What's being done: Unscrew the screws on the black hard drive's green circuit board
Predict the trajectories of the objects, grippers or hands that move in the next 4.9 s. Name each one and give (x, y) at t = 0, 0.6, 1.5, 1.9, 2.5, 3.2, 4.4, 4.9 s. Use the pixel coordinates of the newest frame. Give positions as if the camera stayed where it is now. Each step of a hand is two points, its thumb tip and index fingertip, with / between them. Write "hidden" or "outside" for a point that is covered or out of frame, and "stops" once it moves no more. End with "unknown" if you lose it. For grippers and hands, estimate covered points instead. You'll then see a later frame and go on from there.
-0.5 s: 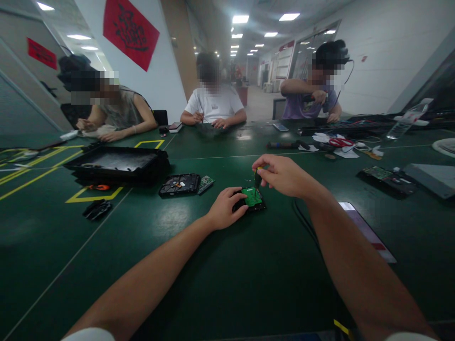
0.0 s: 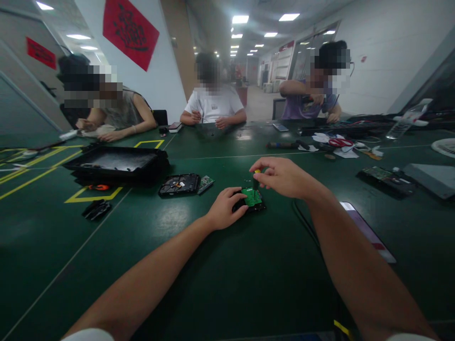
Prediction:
left hand: (246, 207)/(248, 197) (247, 209)/(249, 198) (247, 209)/(249, 197) (248, 209)/(249, 197) (248, 209)/(248, 197) (247, 209)/(249, 197) (252, 222)/(257, 199) (252, 221)/(254, 200)

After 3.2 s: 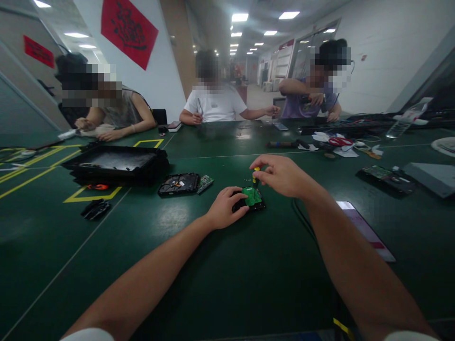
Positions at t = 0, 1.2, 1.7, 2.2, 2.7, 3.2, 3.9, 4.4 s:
left hand: (248, 208)/(249, 196) (253, 221)/(257, 198) stops

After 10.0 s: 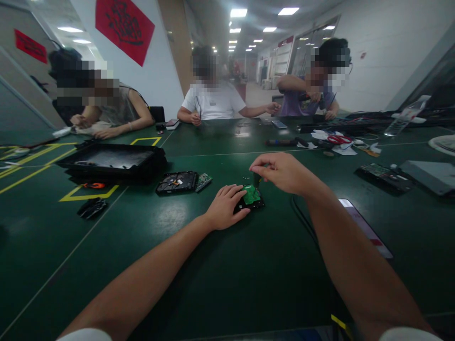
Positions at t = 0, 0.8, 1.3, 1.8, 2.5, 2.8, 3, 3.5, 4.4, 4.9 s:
left hand: (249, 211)/(248, 192) (248, 210)/(249, 200) (248, 209)/(249, 206) (248, 209)/(249, 207) (248, 209)/(250, 206) (248, 209)/(250, 206) (248, 209)/(251, 205) (249, 210)/(249, 194) stops

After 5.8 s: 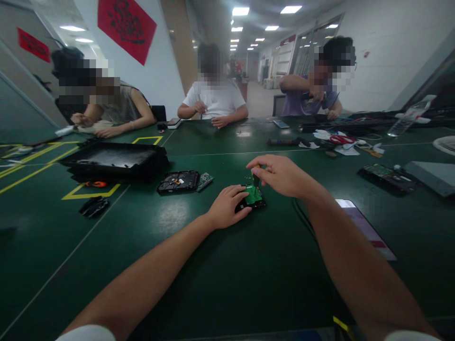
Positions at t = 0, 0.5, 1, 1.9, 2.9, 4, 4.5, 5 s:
right hand: (254, 169)/(248, 169) (257, 169)/(253, 167) (259, 168)/(256, 166) (258, 167)/(255, 169) (260, 169)/(255, 164) (260, 169)/(254, 169) stops

